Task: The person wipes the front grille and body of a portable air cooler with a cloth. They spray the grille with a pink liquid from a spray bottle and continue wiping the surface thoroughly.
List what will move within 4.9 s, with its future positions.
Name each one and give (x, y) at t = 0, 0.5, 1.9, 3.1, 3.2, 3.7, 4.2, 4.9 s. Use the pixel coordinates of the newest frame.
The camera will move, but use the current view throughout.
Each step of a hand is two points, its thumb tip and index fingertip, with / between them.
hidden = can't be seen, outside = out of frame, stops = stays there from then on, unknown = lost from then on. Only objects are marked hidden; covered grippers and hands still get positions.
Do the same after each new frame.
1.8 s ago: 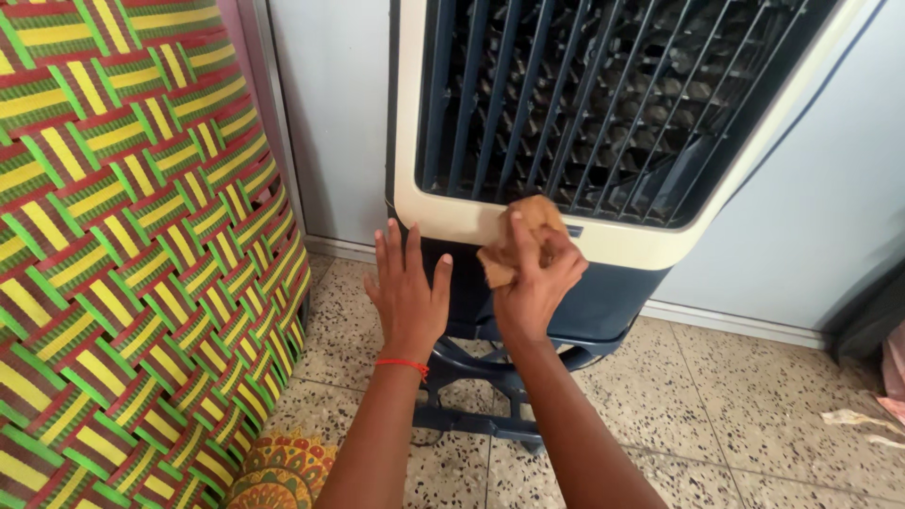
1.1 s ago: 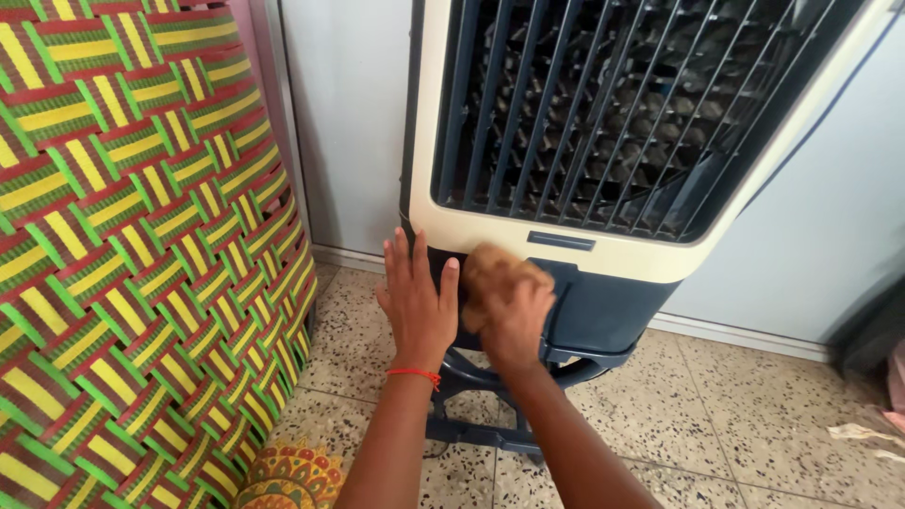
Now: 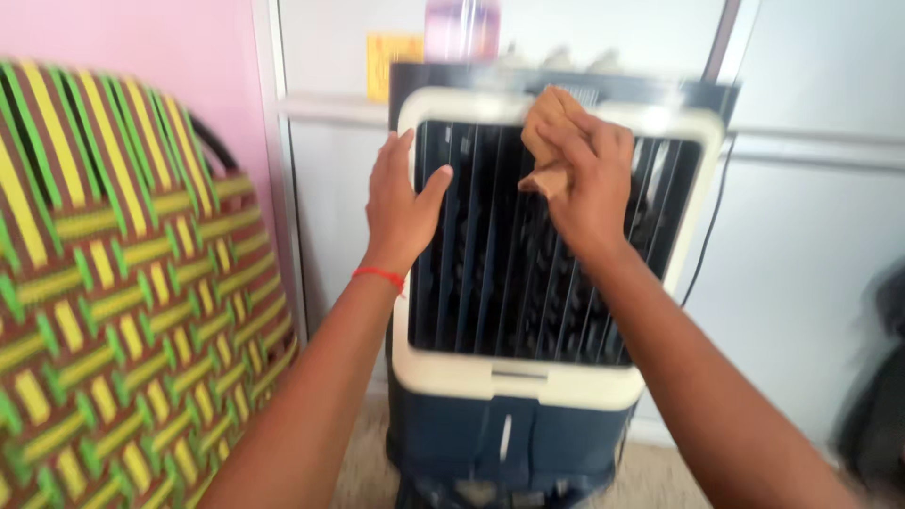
tan cleaning cloth: (550, 139) (564, 82) (570, 82) (639, 177) (635, 151) (582, 209) (576, 169) (569, 156)
pink spray bottle: (461, 25) (461, 25) outside (507, 268) (507, 238) (516, 197) (504, 199) (489, 237)
left hand: (445, 180)/(409, 142) (493, 45)/outside outside (565, 244)/(562, 187) (563, 209)/(552, 161) (570, 163)/(550, 125) (559, 163)/(544, 125) (543, 208)/(522, 159)
right hand: (521, 182)/(539, 135) (577, 70)/(555, 65) (562, 63)/(565, 68) (649, 166)/(636, 139) (634, 150)/(638, 106) (547, 250)/(529, 214) (558, 197)/(556, 160) (556, 188)/(551, 148)

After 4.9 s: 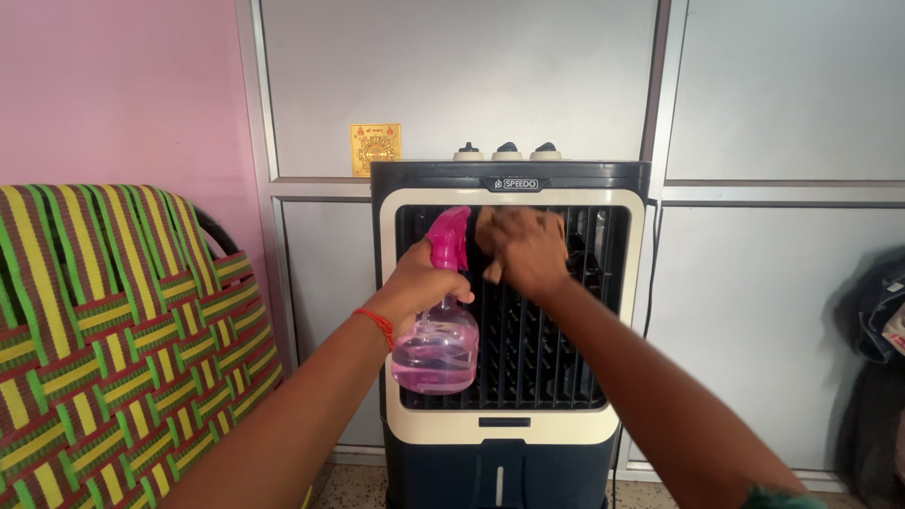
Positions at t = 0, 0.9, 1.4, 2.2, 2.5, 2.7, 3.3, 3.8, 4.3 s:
tan cleaning cloth: (505, 236) (497, 265) (460, 248) (463, 269) (460, 271) (465, 232) (462, 227) (460, 298) (442, 279)
pink spray bottle: (438, 311) (426, 347) (408, 304) (412, 308) (417, 303) (419, 305) (407, 313) (394, 323) (385, 318)
left hand: (466, 294)/(457, 255) (451, 330)/(452, 289) (427, 285)/(429, 255) (436, 286)/(432, 256) (439, 281)/(438, 259) (440, 282)/(435, 258) (428, 293)/(427, 260) (413, 301)/(408, 266) (403, 296)/(398, 269)
right hand: (498, 260)/(491, 231) (503, 291)/(489, 265) (445, 282)/(438, 258) (464, 294)/(447, 266) (465, 291)/(450, 271) (466, 267)/(460, 230) (459, 250)/(456, 225) (461, 323)/(453, 296) (443, 300)/(436, 273)

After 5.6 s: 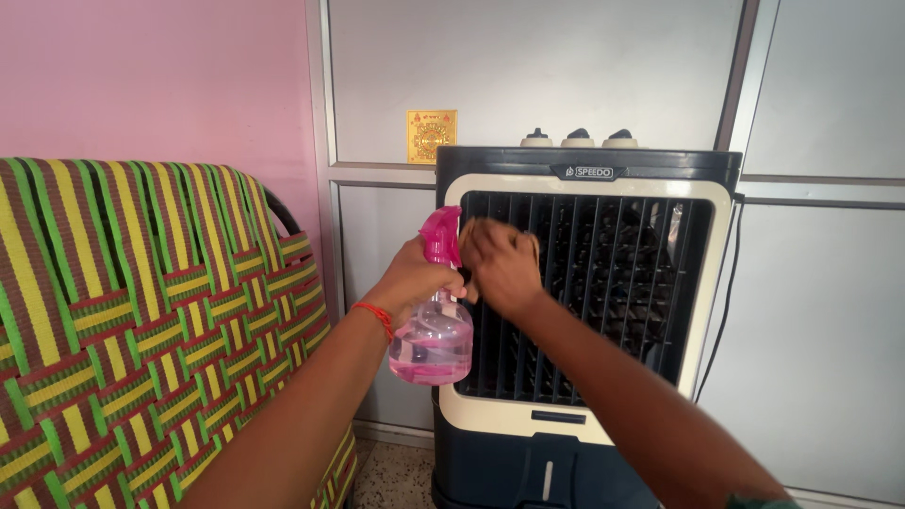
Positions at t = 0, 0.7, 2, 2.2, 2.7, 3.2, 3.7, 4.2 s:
tan cleaning cloth: (482, 247) (482, 211) (492, 223) (502, 237) (524, 225) (533, 323) (569, 245) (591, 211)
pink spray bottle: (434, 305) (435, 313) (447, 291) (446, 299) (473, 299) (493, 305) (511, 338) (535, 312)
left hand: (458, 286)/(456, 259) (462, 293)/(461, 261) (471, 274)/(466, 243) (472, 278)/(474, 235) (498, 282)/(497, 251) (520, 286)/(516, 255) (539, 326)/(540, 294) (565, 297)/(567, 255)
right hand: (480, 271)/(473, 243) (480, 243)/(469, 211) (490, 237)/(485, 227) (492, 286)/(479, 248) (527, 267)/(520, 235) (538, 351)/(513, 313) (571, 278)/(564, 248) (587, 250)/(584, 214)

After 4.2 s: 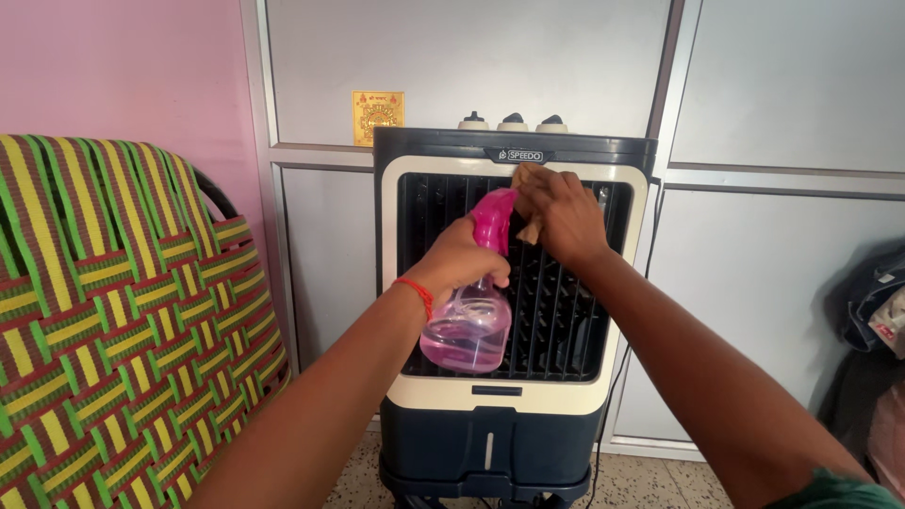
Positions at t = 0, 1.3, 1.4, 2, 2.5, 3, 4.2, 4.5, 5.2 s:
tan cleaning cloth: (532, 195) (538, 214) (538, 206) (552, 209) (548, 321) (566, 242) (562, 207) (567, 278) (564, 241)
pink spray bottle: (474, 293) (481, 281) (481, 281) (493, 289) (504, 293) (517, 313) (517, 300) (517, 299) (513, 289)
left hand: (501, 277)/(505, 237) (507, 269)/(506, 239) (510, 269)/(510, 238) (522, 275)/(523, 240) (533, 279)/(534, 249) (546, 302)/(546, 278) (548, 285)/(546, 259) (549, 285)/(546, 260) (544, 276)/(545, 247)
right hand: (529, 233)/(525, 197) (545, 262)/(540, 221) (541, 250)/(538, 207) (555, 234)/(544, 197) (560, 352)/(548, 331) (565, 270)/(558, 231) (562, 240)/(551, 212) (568, 306)/(558, 274) (562, 268)/(559, 236)

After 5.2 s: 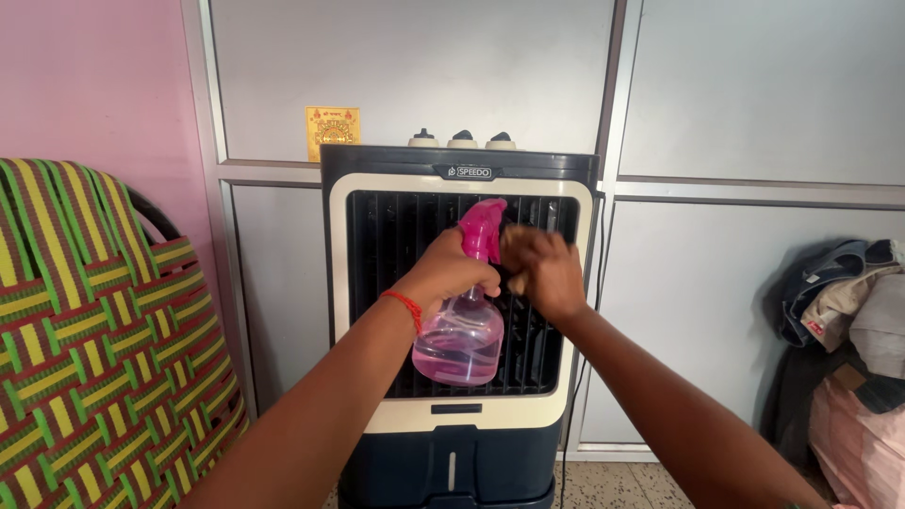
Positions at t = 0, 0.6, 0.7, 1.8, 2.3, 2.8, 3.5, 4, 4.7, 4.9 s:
tan cleaning cloth: (518, 253) (556, 192) (566, 190) (476, 171) (483, 191) (467, 185) (468, 181) (465, 186) (467, 187) (517, 201)
pink spray bottle: (465, 303) (444, 284) (443, 284) (378, 144) (373, 115) stops
left hand: (493, 288)/(494, 260) (472, 266)/(471, 243) (471, 265)/(467, 237) (389, 122)/(367, 81) (371, 91)/(357, 62) (398, 85)/(347, 51) (378, 99)/(352, 45) (396, 112)/(380, 112) (453, 210)/(442, 163) (456, 216)/(442, 171)
right hand: (517, 280)/(512, 248) (546, 212)/(546, 174) (554, 220)/(565, 178) (470, 192)/(471, 149) (473, 177)/(474, 173) (467, 180)/(463, 166) (466, 181)/(467, 162) (466, 183)/(466, 165) (462, 206)/(458, 170) (515, 205)/(519, 177)

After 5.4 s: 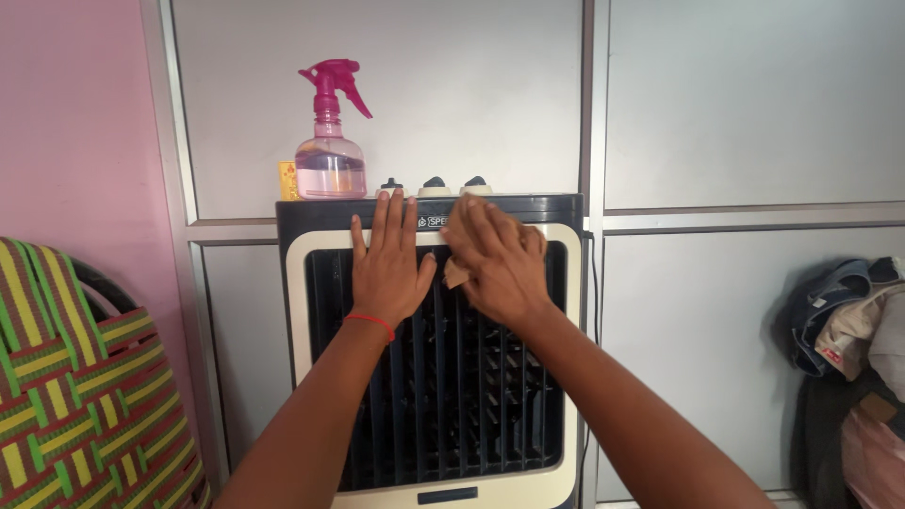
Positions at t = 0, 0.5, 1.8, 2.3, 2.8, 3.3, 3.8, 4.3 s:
tan cleaning cloth: (468, 240) (508, 260) (452, 251) (565, 256) (456, 236) (551, 241) (518, 233) (505, 221)
left hand: (431, 256)/(409, 199) (427, 273)/(414, 217) (429, 284)/(415, 228) (421, 285)/(414, 228) (428, 287)/(416, 227) (428, 282)/(418, 224) (426, 286)/(415, 218) (436, 294)/(424, 222)
right hand: (473, 267)/(451, 225) (499, 252)/(495, 206) (465, 275)/(440, 240) (573, 254)/(567, 222) (457, 259)/(443, 222) (557, 240)/(544, 225) (514, 246)/(511, 232) (527, 215)/(502, 192)

